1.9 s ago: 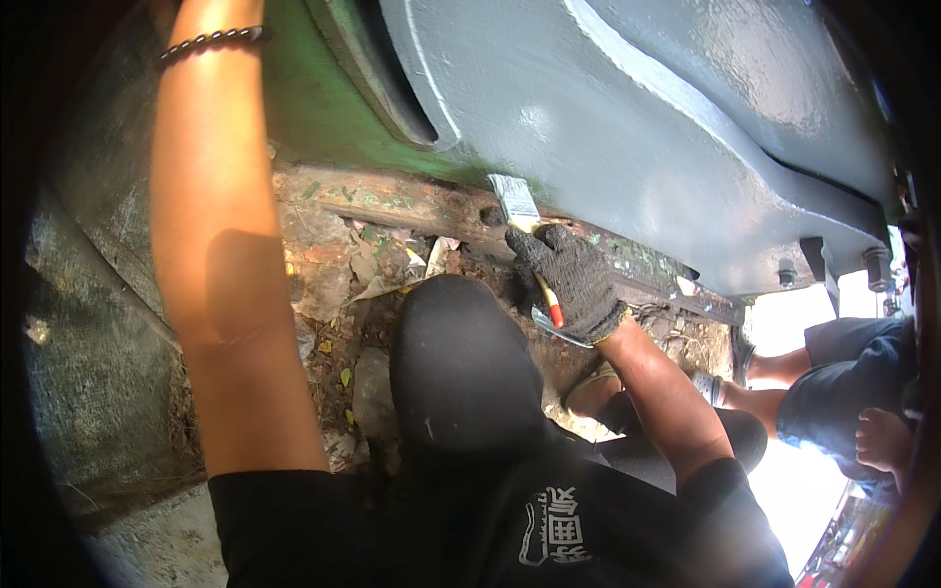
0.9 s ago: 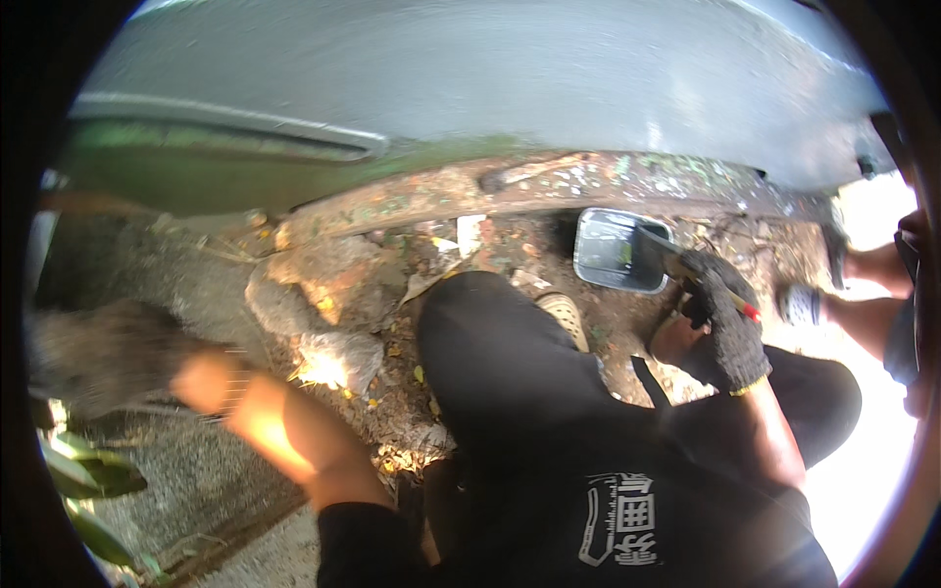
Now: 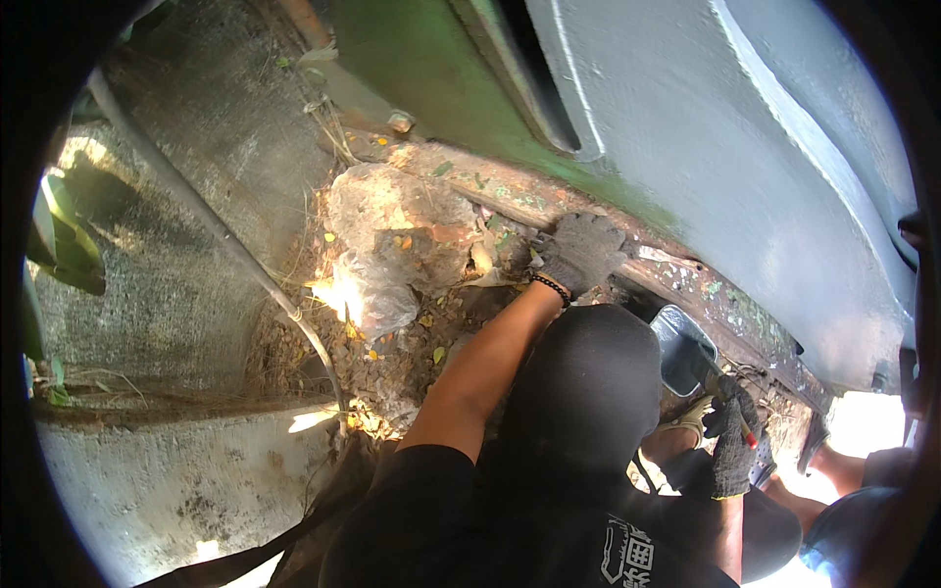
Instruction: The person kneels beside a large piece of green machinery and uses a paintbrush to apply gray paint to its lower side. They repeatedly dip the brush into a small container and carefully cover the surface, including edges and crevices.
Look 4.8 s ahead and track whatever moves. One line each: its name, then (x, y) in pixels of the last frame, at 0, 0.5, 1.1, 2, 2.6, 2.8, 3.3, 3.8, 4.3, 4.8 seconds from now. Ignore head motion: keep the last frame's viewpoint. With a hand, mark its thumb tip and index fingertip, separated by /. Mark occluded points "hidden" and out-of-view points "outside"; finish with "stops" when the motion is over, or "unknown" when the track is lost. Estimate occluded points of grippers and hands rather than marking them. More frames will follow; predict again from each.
paintbrush with red-tipped wooden handle: (728, 397) (719, 405) (729, 403) (679, 356) (714, 378) (731, 390) (703, 296) (702, 325) (547, 235) (674, 308)
short brown stick: (650, 254) (646, 248) (387, 220) (416, 240) (422, 234) stops
left hand: (626, 257)/(622, 236) (612, 254)/(605, 241) (345, 215)/(339, 210) (363, 222)/(326, 211) (351, 209)/(322, 208) (355, 200)/(324, 203) (355, 204)/(325, 210) (378, 213)/(326, 205) (361, 212)/(324, 204) (366, 203)/(329, 204)
right hand: (732, 399)/(722, 385) (716, 402)/(710, 383) (718, 397)/(717, 372) (659, 358)/(660, 344) (719, 391)/(718, 378) (751, 400)/(739, 397) (695, 330)/(694, 305) (675, 339)/(687, 317) (539, 239)/(548, 244) (655, 321)/(660, 297)

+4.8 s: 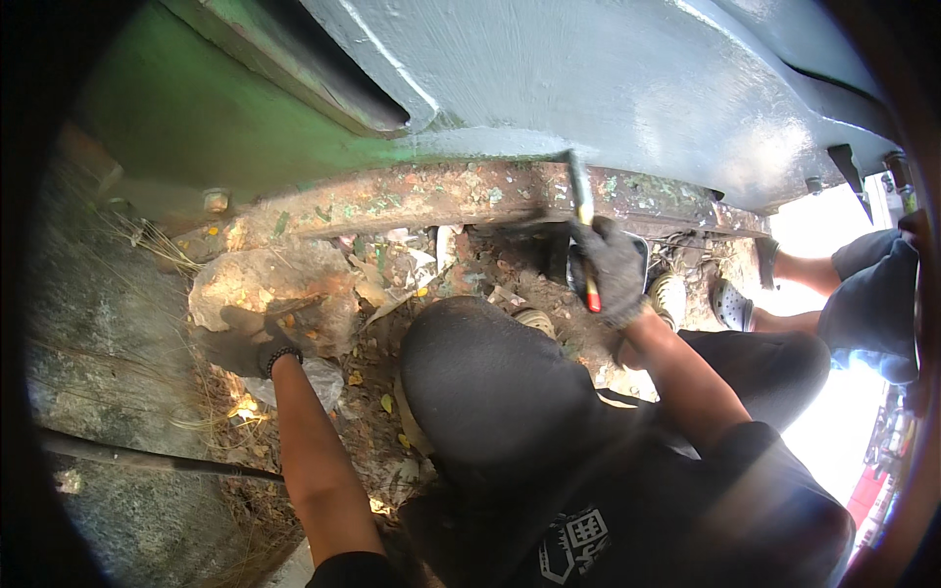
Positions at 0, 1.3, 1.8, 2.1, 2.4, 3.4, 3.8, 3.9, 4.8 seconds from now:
paintbrush with red-tipped wooden handle: (584, 228) (453, 225) (644, 235) (491, 217) (436, 206) (549, 192) (613, 236) (566, 225) (566, 171)
right hand: (572, 251)/(563, 225) (451, 252)/(452, 236) (620, 245)/(620, 225) (479, 233)/(473, 215) (444, 235)/(431, 219) (546, 231)/(533, 199) (604, 272)/(597, 232) (563, 261)/(549, 223) (573, 211)/(558, 174)

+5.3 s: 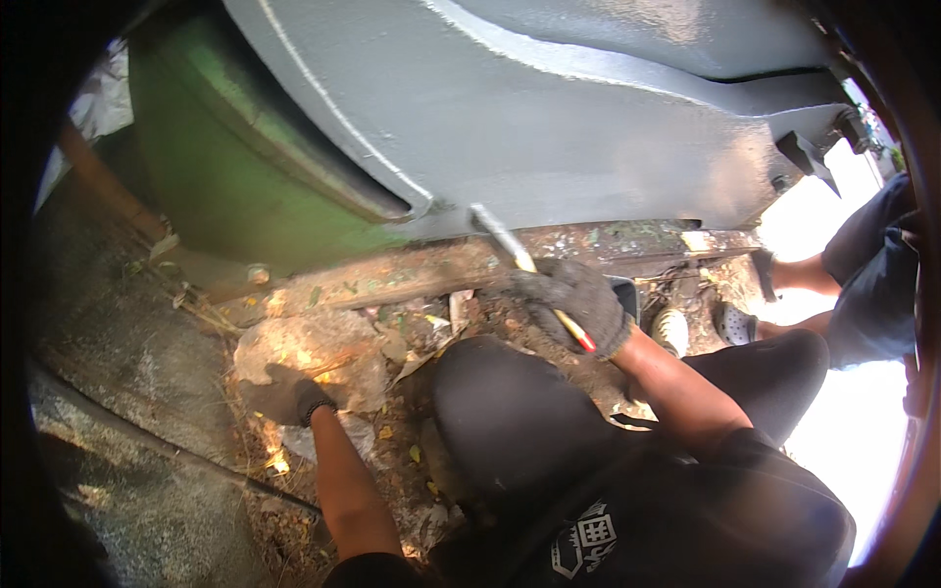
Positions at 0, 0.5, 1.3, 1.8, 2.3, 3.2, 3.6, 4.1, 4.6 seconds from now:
paintbrush with red-tipped wooden handle: (529, 272) (527, 262) (473, 271) (497, 273) (425, 275) (457, 256) (444, 251) (449, 276) (462, 256)
right hand: (547, 298)/(525, 272) (537, 293)/(519, 262) (467, 304)/(454, 278) (498, 297)/(483, 277) (432, 308)/(416, 287) (455, 284)/(438, 264) (441, 280)/(429, 252) (446, 294)/(429, 270) (464, 279)/(450, 254)

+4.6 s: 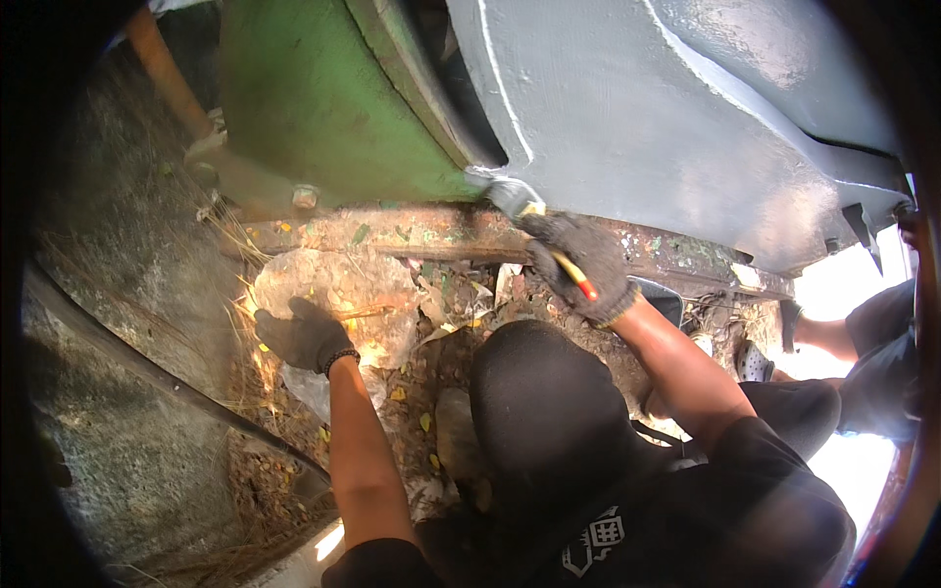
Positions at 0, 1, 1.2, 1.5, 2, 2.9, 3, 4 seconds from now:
paintbrush with red-tipped wooden handle: (540, 228) (612, 259) (544, 232) (512, 225) (504, 224) (514, 194) (485, 140) (474, 98)
right hand: (536, 252)/(527, 223) (617, 278)/(593, 257) (538, 234)/(515, 219) (530, 234)/(497, 220) (519, 244)/(492, 227) (518, 217)/(495, 196) (495, 170)/(466, 147) (481, 134)/(423, 110)

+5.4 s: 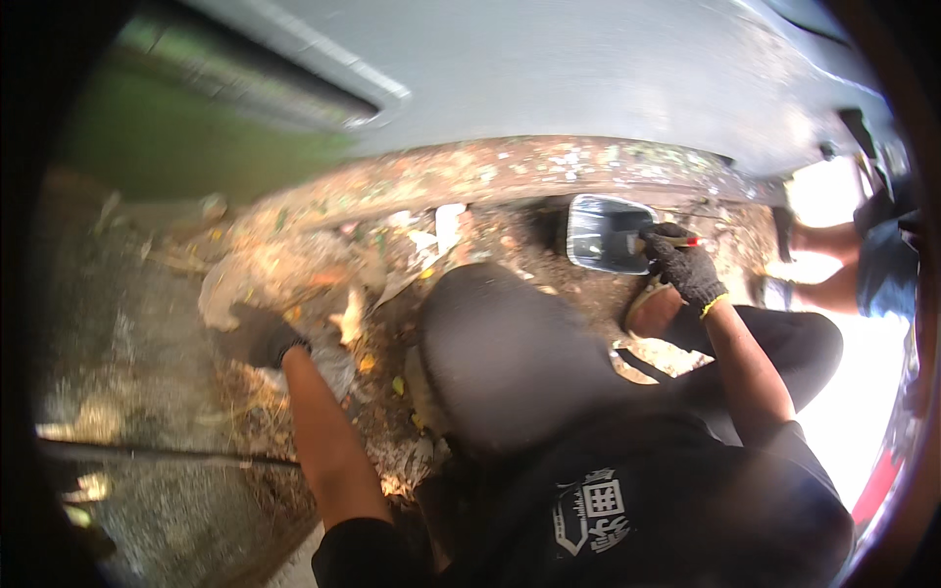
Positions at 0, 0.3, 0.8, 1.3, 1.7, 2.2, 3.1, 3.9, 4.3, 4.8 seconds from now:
paintbrush with red-tipped wooden handle: (656, 241) (634, 233) (643, 223) (615, 230) (648, 224) (616, 220) (675, 153) (186, 110) (210, 121) hidden
left hand: (229, 319)/(207, 344) (229, 308)/(211, 332) (240, 308)/(221, 334) (229, 303)/(234, 351) (236, 307)/(210, 334) (236, 310)/(211, 334) (238, 311)/(217, 334) (245, 308)/(223, 327) stops
right hand: (640, 236)/(634, 233) (630, 234)/(626, 229) (624, 227)/(622, 224) (602, 230)/(600, 222) (636, 225)/(632, 223) (604, 233)/(598, 221) (709, 150)/(658, 119) (210, 145)/(149, 130) (244, 166)/(210, 147) unknown

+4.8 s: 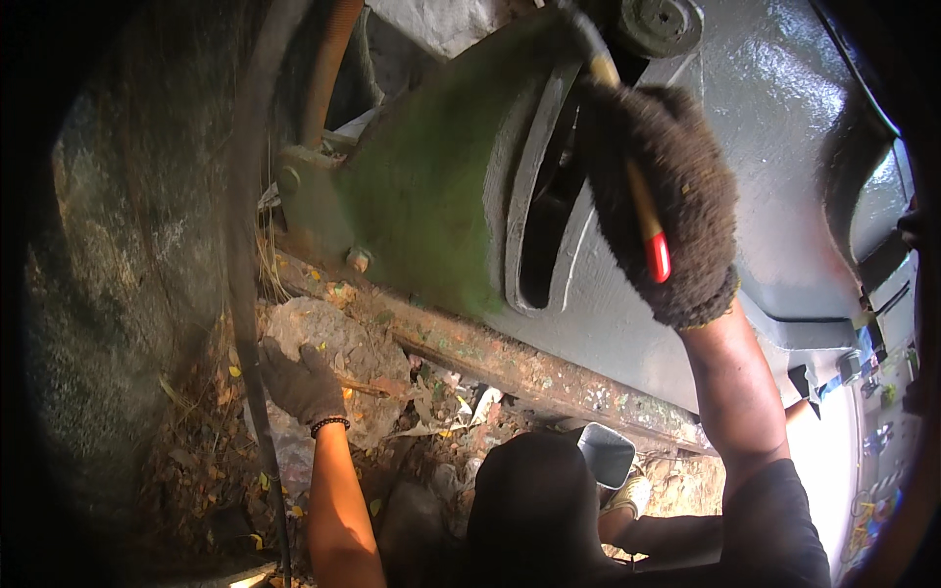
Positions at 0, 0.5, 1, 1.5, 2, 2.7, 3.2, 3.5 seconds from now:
paintbrush with red-tipped wooden handle: (620, 132) (586, 138) (615, 110) (626, 104) (495, 153) (498, 199) (460, 310) (570, 110)
right hand: (601, 158)/(586, 87) (587, 171)/(568, 142) (577, 142)/(575, 67) (605, 96)/(574, 30) (521, 154)/(496, 82) (512, 164)/(485, 120) (458, 312)/(446, 293) (541, 118)/(507, 58)

